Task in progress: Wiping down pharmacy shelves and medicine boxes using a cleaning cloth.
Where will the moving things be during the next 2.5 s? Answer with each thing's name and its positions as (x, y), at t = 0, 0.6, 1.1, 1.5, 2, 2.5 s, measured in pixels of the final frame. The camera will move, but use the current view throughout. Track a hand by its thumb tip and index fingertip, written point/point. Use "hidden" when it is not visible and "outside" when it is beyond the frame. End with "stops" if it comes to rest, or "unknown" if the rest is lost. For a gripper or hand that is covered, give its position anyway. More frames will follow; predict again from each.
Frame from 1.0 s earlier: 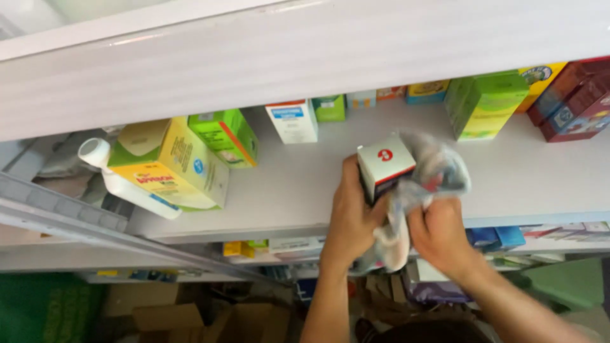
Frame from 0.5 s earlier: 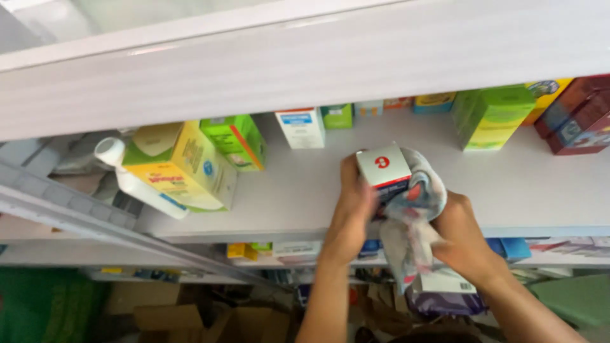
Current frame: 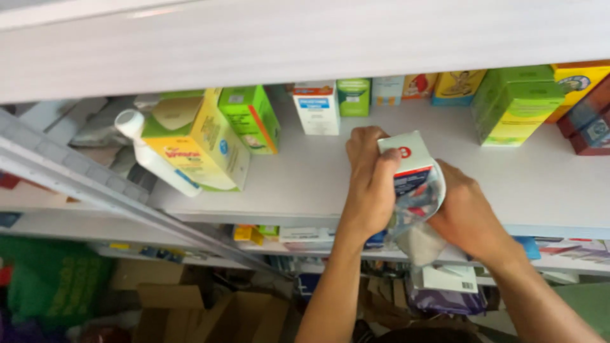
white and navy medicine box with red logo: (406, 162) (403, 156) (399, 151) (402, 150) (401, 161) (400, 159)
patterned cleaning cloth: (417, 214) (422, 206) (421, 198) (419, 199) (410, 220) (414, 213)
left hand: (392, 152)/(389, 138) (389, 150)/(388, 134) (384, 148)/(384, 134) (384, 148)/(385, 133) (383, 148)/(383, 128) (382, 150)/(385, 132)
right hand: (417, 197)/(418, 162) (412, 190)/(418, 150) (405, 182)/(409, 141) (394, 184)/(402, 121) (396, 200)/(409, 126) (422, 205)/(420, 174)

